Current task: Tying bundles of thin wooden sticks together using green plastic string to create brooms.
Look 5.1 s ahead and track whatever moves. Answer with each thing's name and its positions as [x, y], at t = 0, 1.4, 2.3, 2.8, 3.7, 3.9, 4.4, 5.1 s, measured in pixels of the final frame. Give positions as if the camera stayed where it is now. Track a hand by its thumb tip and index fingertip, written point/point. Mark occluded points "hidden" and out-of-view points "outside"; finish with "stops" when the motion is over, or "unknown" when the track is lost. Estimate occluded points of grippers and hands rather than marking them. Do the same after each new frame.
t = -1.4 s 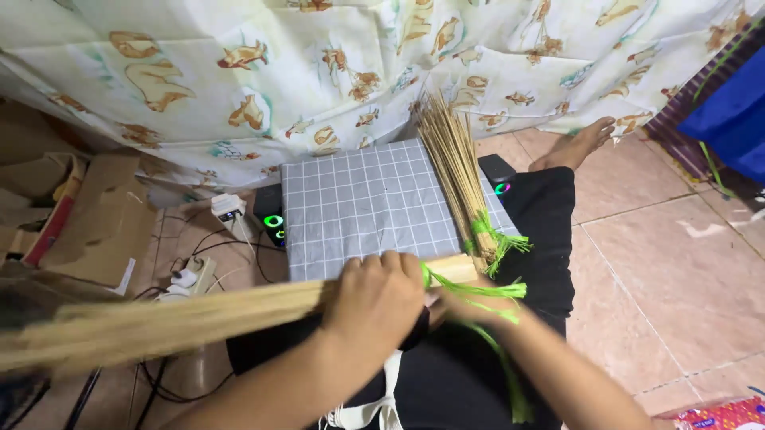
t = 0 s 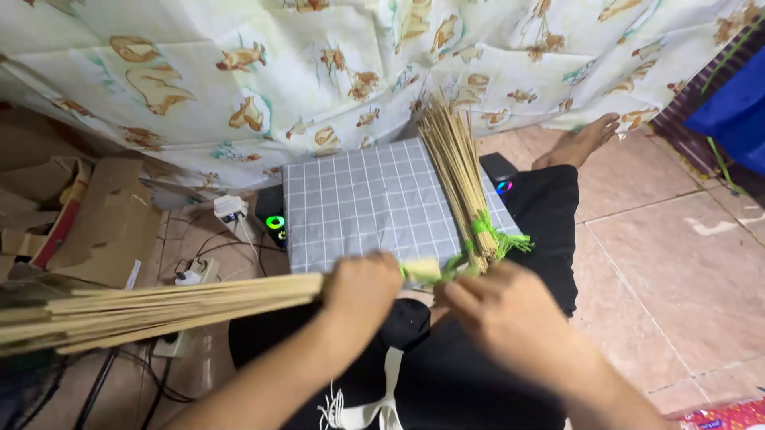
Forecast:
bundle of thin wooden sticks: [215, 305] [394, 334] [418, 348] [412, 354] [403, 341] [403, 339] [406, 346] [399, 348]
green plastic string: [436, 276] [396, 247] [420, 255] [411, 254] [437, 256] [437, 257] [444, 250] [434, 241]
left hand: [375, 262]/[370, 264] [403, 230]/[411, 235] [432, 247]/[453, 237] [431, 254]/[443, 229] [425, 260]/[426, 260] [427, 265]/[441, 260] [435, 259]/[439, 256] [433, 259]/[437, 253]
right hand: [456, 305]/[449, 291] [446, 232]/[443, 251] [448, 274]/[452, 258] [441, 253]/[433, 248] [445, 265]/[441, 264] [439, 276]/[436, 275] [445, 253]/[443, 255] [443, 249]/[439, 222]

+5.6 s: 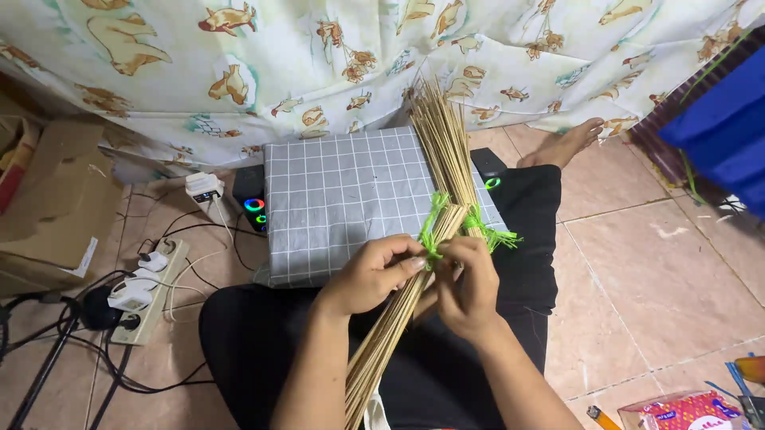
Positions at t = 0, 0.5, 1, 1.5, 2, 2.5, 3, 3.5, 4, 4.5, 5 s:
bundle of thin wooden sticks: [387, 331] [388, 332] [388, 333] [388, 320] [382, 283] [397, 148] [378, 122] [380, 117] [383, 102] [379, 89] [383, 104]
green plastic string: [430, 246] [430, 243] [432, 249] [423, 243] [513, 209] [424, 260] [406, 218] [395, 208] [390, 196] [393, 181] [405, 200]
left hand: [417, 266]/[431, 268] [420, 254]/[427, 253] [421, 246]/[423, 247] [400, 230]/[402, 238] [271, 237]/[279, 217] [248, 238]/[246, 244] [242, 246]/[246, 254] [250, 248]/[256, 254] [251, 248]/[255, 254] [250, 243]/[254, 250] [248, 239]/[251, 245]
right hand: [439, 260]/[436, 246] [435, 253]/[432, 252] [451, 260]/[442, 282] [462, 272]/[459, 233] [509, 252]/[506, 231] [439, 244]/[447, 217] [424, 231]/[436, 215] [421, 227]/[435, 208] [428, 228]/[435, 192] [424, 206]/[431, 174] [427, 209]/[428, 182]

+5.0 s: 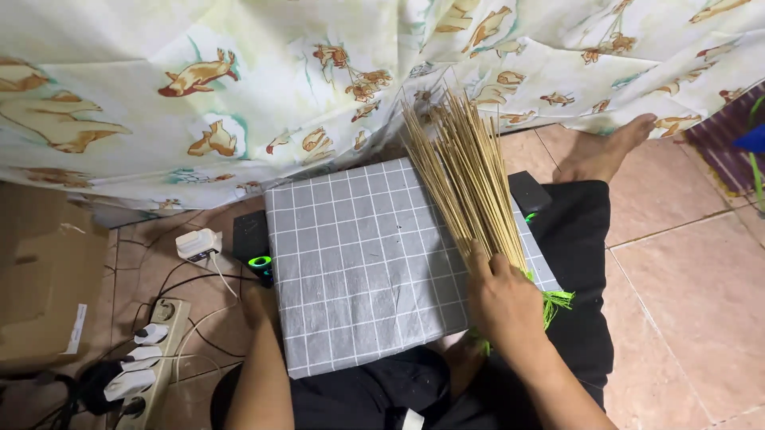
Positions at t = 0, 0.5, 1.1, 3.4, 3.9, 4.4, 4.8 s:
bundle of thin wooden sticks: [448, 209] [454, 211] [459, 245] [456, 257] stops
green plastic string: [482, 344] [494, 362] [486, 312] [484, 327] stops
right hand: [478, 278]/[478, 242] [476, 282]/[473, 242] [489, 351]/[502, 314] [563, 382]/[534, 353] [648, 339]/[611, 319] [537, 314]/[535, 292] [531, 308]/[525, 287]

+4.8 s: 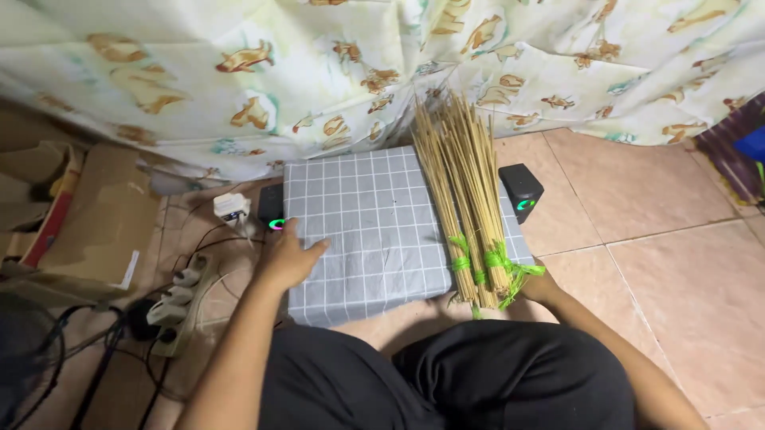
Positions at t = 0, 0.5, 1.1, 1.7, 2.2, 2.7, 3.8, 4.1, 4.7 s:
bundle of thin wooden sticks: [443, 203] [443, 203] [427, 199] [279, 201] [250, 205] [241, 202] [290, 219] [314, 215] [281, 216]
green plastic string: [460, 260] [460, 260] [424, 266] [391, 272] [380, 270] [372, 259] [401, 285] [399, 274] [395, 267]
left hand: [322, 241]/[291, 224] [319, 241]/[286, 238] [407, 246]/[397, 233] [352, 221]/[354, 229] [369, 232]/[384, 234] [343, 222]/[359, 225] [365, 249]/[372, 225] [361, 221]/[370, 224] [354, 221]/[361, 221]
right hand: [522, 288]/[519, 270] [539, 237]/[547, 218] [443, 264]/[448, 220] [404, 294]/[400, 248] [402, 281]/[399, 259] [397, 278]/[395, 274] [414, 289]/[391, 266] [452, 257]/[401, 257] [460, 221]/[431, 207]

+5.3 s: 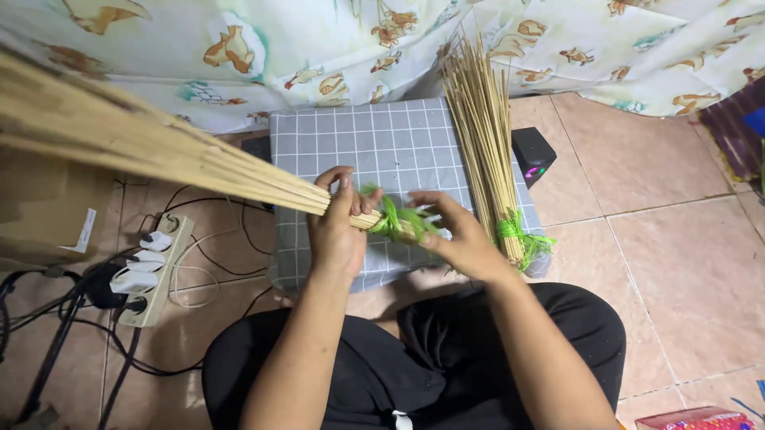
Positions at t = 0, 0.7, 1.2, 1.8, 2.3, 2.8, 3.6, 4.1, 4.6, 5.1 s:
bundle of thin wooden sticks: [227, 171] [200, 208] [160, 206] [170, 189] [134, 199] [117, 200] [367, 210] [346, 186] stops
green plastic string: [394, 220] [411, 198] [402, 212] [373, 215] [408, 196] [472, 174] [434, 169] stops
left hand: [344, 178]/[347, 169] [293, 173]/[303, 168] [240, 169]/[246, 164] [257, 166]/[270, 163] [226, 166]/[233, 162] [224, 171]/[225, 174] [391, 210]/[389, 226] [364, 200]/[340, 192] [356, 195]/[325, 174] [351, 201]/[332, 180]
right hand: [418, 236]/[413, 201] [479, 181]/[468, 194] [597, 156]/[608, 161] [412, 227]/[407, 230] [493, 173]/[489, 175] [551, 142]/[543, 149] [448, 188]/[454, 163] [357, 278]/[373, 225] [355, 292]/[373, 232] [369, 296]/[380, 233]

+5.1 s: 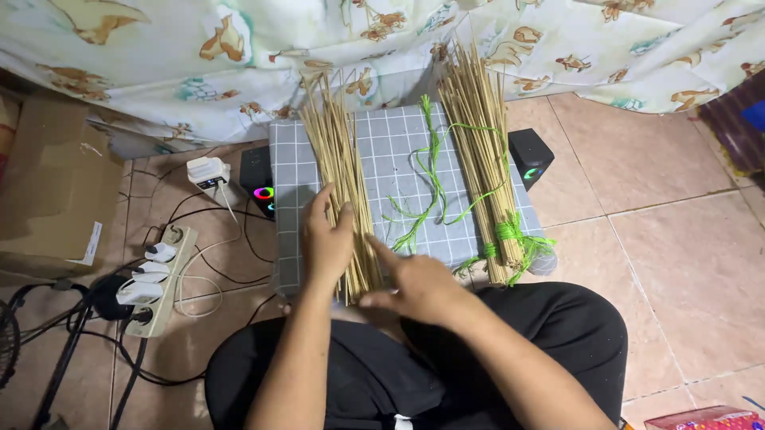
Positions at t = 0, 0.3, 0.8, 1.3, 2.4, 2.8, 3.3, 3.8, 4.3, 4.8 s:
bundle of thin wooden sticks: [488, 165] [488, 165] [488, 165] [488, 165] [488, 165] [488, 165] [483, 155] [538, 178] [257, 159] [286, 141]
left hand: [348, 204]/[328, 185] [346, 221]/[331, 204] [251, 219]/[248, 221] [256, 208]/[257, 222] [253, 209]/[249, 210] [321, 159]/[314, 150] [455, 239]/[454, 220] [450, 240]/[451, 220] [382, 202]/[389, 192] [372, 213]/[370, 186]
right hand: [366, 297]/[377, 235] [482, 195]/[501, 173] [500, 184]/[518, 167] [500, 182]/[518, 169] [478, 182]/[492, 161] [454, 207]/[422, 207] [487, 203]/[506, 169] [568, 242]/[600, 174] [424, 270]/[412, 208] [419, 259]/[396, 234]

